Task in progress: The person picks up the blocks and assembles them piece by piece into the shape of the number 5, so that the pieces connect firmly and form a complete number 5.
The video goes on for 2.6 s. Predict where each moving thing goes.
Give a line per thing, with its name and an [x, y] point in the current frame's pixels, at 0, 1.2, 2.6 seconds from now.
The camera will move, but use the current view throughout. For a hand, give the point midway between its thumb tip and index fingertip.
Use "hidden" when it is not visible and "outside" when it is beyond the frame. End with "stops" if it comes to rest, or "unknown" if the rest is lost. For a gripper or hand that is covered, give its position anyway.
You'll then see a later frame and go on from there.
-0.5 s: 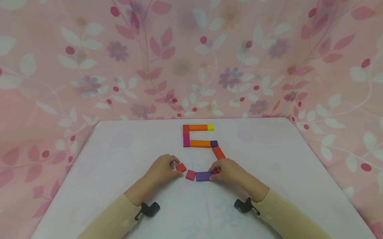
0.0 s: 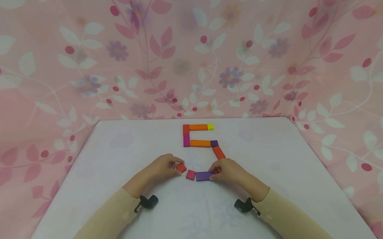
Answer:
left hand: [181, 169] [189, 176] [183, 172]

